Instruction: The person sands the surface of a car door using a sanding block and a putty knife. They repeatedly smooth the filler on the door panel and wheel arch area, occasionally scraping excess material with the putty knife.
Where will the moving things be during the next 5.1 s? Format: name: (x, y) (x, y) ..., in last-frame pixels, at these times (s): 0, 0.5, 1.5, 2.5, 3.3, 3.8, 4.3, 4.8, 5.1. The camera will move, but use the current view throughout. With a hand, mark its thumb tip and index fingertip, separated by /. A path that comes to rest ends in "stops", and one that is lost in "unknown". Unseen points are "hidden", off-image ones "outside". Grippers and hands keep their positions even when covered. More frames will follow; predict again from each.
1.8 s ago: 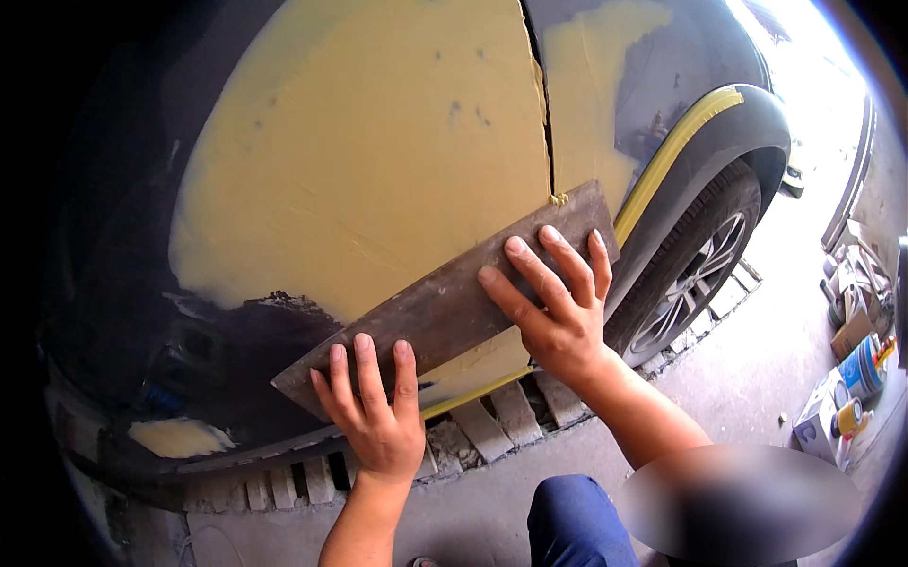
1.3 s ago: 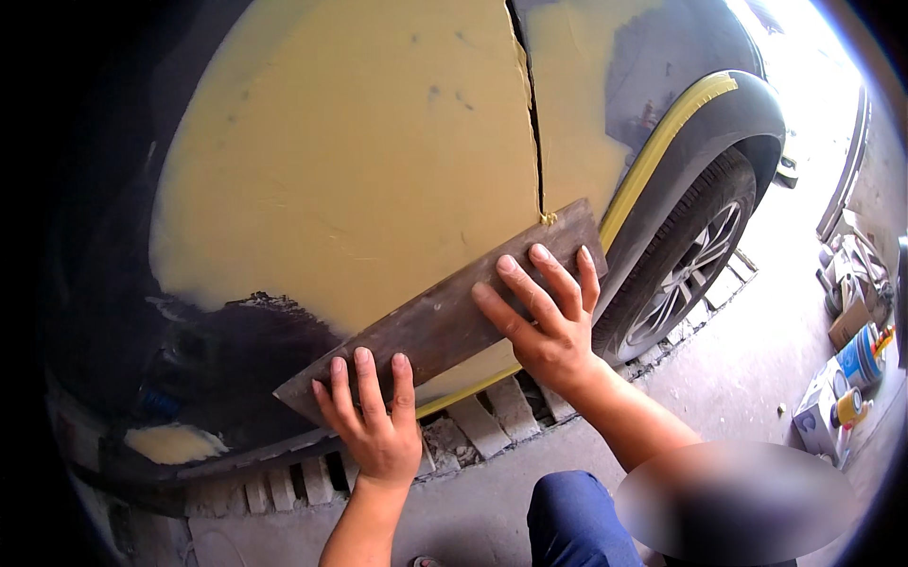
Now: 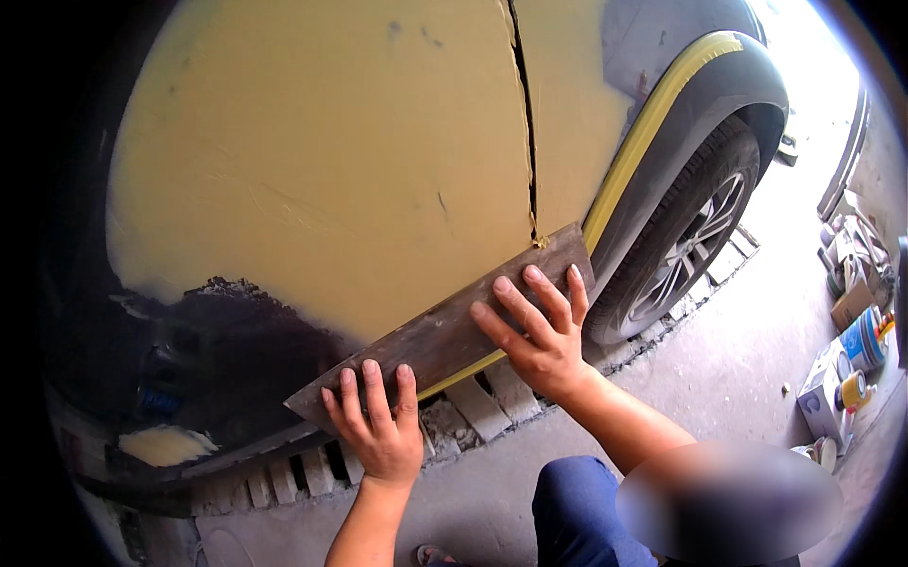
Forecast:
long metal filler spreader blade: (443, 336) (441, 346) (432, 371) (429, 381) (423, 390) (432, 476) (558, 433) (664, 403) (666, 426)
small metal putty knife: hidden hidden hidden hidden hidden hidden (711, 535) (711, 535) (693, 539)
left hand: (397, 396)/(402, 367) (400, 401)/(404, 375) (395, 416)/(400, 391) (386, 426)/(391, 402) (378, 434)/(383, 410) (382, 513)/(387, 493) (459, 461)/(463, 450) (625, 418)/(630, 414) (644, 432)/(645, 420)
right hand: (498, 329)/(478, 309) (502, 336)/(479, 321) (496, 362)/(473, 346) (481, 377)/(461, 357) (477, 388)/(451, 367) (472, 476)/(460, 459) (631, 433)/(630, 411) outside (683, 552)/(678, 564)

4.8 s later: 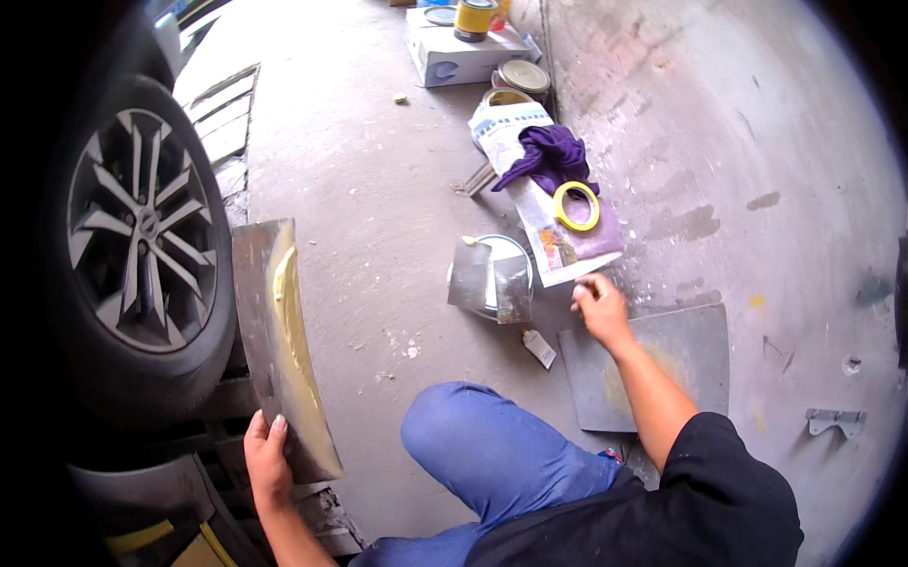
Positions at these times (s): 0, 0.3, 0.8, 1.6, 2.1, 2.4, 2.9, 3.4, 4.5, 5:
long metal filler spreader blade: (281, 347) (324, 327) (299, 320) (209, 479) (264, 531) (236, 500) (140, 455) hidden outside outside
small metal putty knife: (514, 288) (508, 290) (486, 286) (219, 310) (137, 430) (309, 429) (306, 377) (361, 435) hidden hidden
left hand: (282, 419)/(282, 403) (316, 372)/(308, 354) (298, 365)/(304, 347) (252, 544)/(290, 491) outside/(333, 547) (273, 549)/(275, 520) (226, 542)/(206, 515) (219, 557)/(184, 544) outside outside
right hand: (575, 291)/(574, 284) (518, 307)/(535, 307) (508, 314)/(508, 288) (245, 353)/(201, 318) (178, 452)/(126, 481) (318, 438)/(284, 433) (322, 393)/(281, 352) (354, 466)/(309, 453) unknown

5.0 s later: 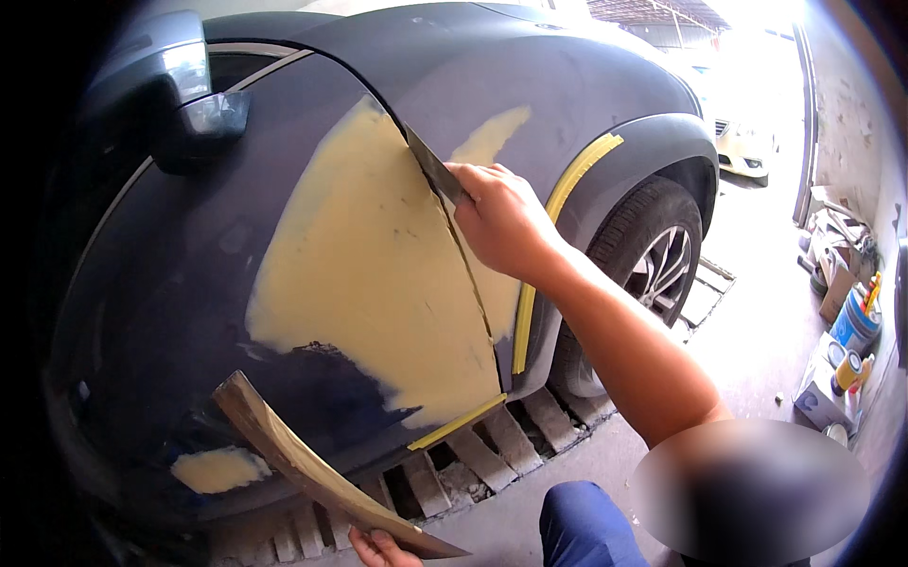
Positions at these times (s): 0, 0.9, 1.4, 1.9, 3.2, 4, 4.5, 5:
long metal filler spreader blade: (315, 482) (309, 485) (302, 486) (297, 486) (300, 478) (272, 523) (264, 528) (259, 517)
small metal putty knife: (433, 166) (474, 272) (486, 314) (502, 357) (515, 429) (519, 434) (494, 353) (487, 379)
left hand: (367, 532)/(359, 515) (363, 535)/(355, 516) (358, 536)/(347, 516) (357, 535)/(346, 516) (359, 523)/(347, 507) (330, 543)/(325, 526) (318, 552)/(307, 542) (327, 546)/(321, 534)
right hand: (467, 202)/(447, 173) (501, 308)/(487, 275) (513, 342)/(499, 311) (518, 369)/(506, 342) (529, 452)/(520, 418) (518, 471)/(520, 436) (493, 387)/(500, 349) (486, 408)/(490, 376)

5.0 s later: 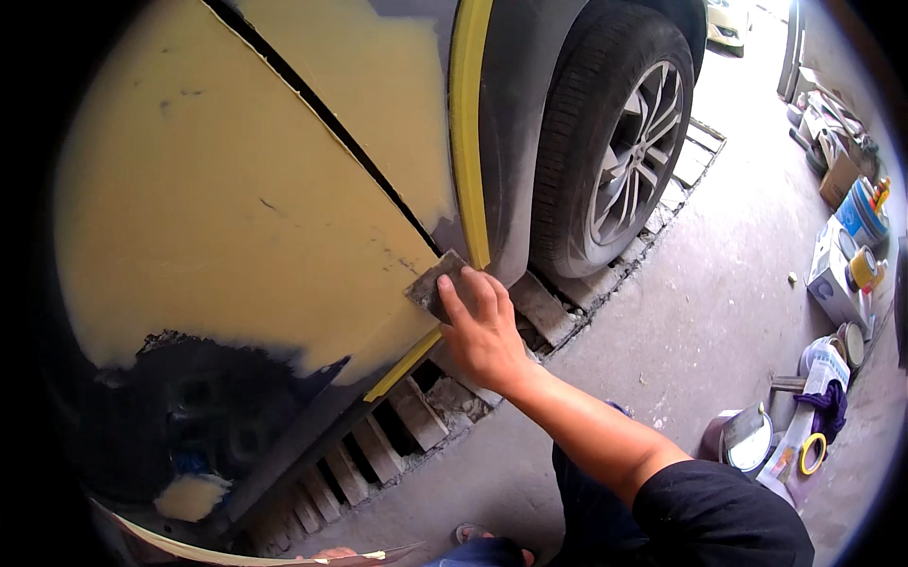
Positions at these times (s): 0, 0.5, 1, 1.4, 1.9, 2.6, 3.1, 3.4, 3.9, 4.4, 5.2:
long metal filler spreader blade: (227, 558) (262, 535) (251, 548) (242, 558) (244, 549) (249, 562) stops
small metal putty knife: (440, 286) (424, 508) (473, 331) (424, 323) (369, 437) (461, 287) (377, 388) (463, 295) (379, 405) (426, 378) (443, 351)
left hand: outside/(297, 551) (311, 552)/(307, 533) (311, 561)/(306, 539) outside/(299, 551) (301, 563)/(295, 545) outside/(294, 563) outside outside outside/(289, 562) stops
right hand: (449, 326)/(443, 281) (480, 526)/(433, 496) (463, 372)/(478, 320) (405, 359)/(429, 309) (397, 488)/(371, 438) (440, 332)/(462, 277) (388, 422)/(378, 375) (438, 341)/(465, 290) (388, 450)/(379, 400) (435, 427)/(429, 378) (428, 380)/(446, 333)

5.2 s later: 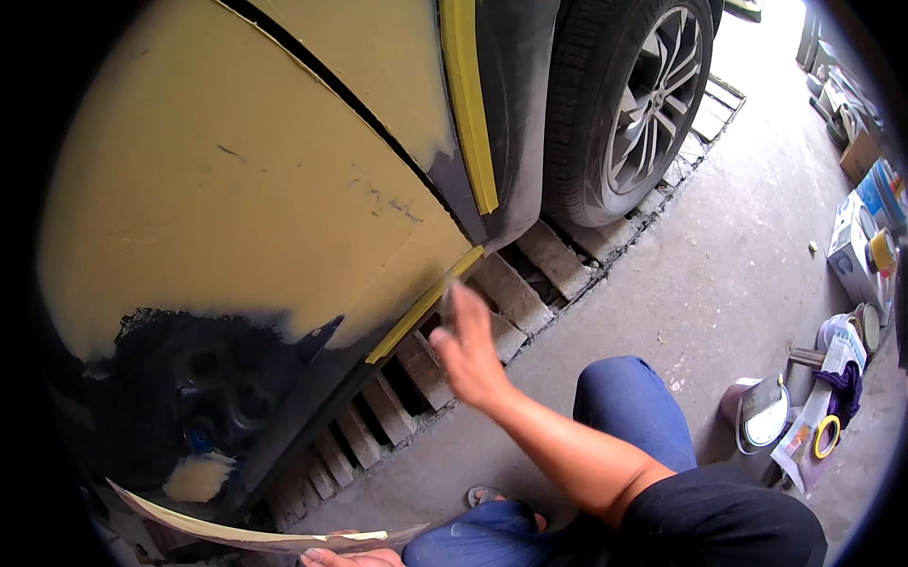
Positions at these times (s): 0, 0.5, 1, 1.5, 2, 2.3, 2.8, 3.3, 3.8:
long metal filler spreader blade: (255, 540) (256, 540) (256, 540) (267, 527) (265, 532) (269, 538) (292, 511) (283, 517) (281, 526)
small metal putty knife: (450, 306) (425, 319) (365, 384) (444, 432) (476, 226) (498, 241) (489, 530) (524, 545) (478, 529)
left hand: (303, 550)/(294, 538) (305, 549)/(296, 541) (302, 550)/(296, 538) (306, 542)/(301, 521) (310, 546)/(301, 527) (318, 549)/(307, 530) (345, 540)/(350, 526) (350, 550)/(354, 532) (334, 559)/(344, 548)
right hand: (434, 338)/(452, 285) (422, 352)/(434, 301) (384, 427)/(367, 377) (492, 452)/(457, 429) (519, 263)/(494, 221) (529, 284)/(505, 239) (526, 528)/(480, 532) (515, 548)/(503, 536) (533, 515)/(488, 516)

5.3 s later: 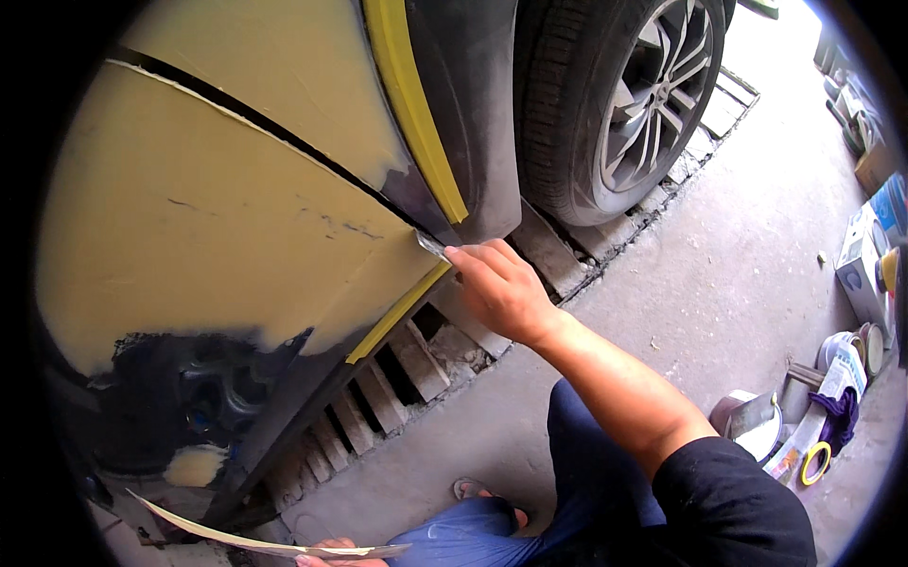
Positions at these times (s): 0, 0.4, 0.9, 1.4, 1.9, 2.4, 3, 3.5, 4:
long metal filler spreader blade: (255, 546) (255, 543) (250, 515) (271, 537) (263, 525) (252, 519) stops
small metal putty knife: (436, 248) (458, 265) (421, 544) (489, 307) (491, 303) (495, 130) hidden hidden hidden
left hand: (296, 555)/(292, 536) (295, 550)/(290, 534) (311, 531)/(333, 526) (313, 551)/(310, 533) (318, 533)/(316, 523) (315, 535)/(312, 518) stops
right hand: (475, 277)/(451, 250) (493, 292)/(471, 265) (482, 538)/(435, 537) (505, 338)/(491, 301) (522, 360)/(512, 324) (504, 194)/(507, 117) unknown

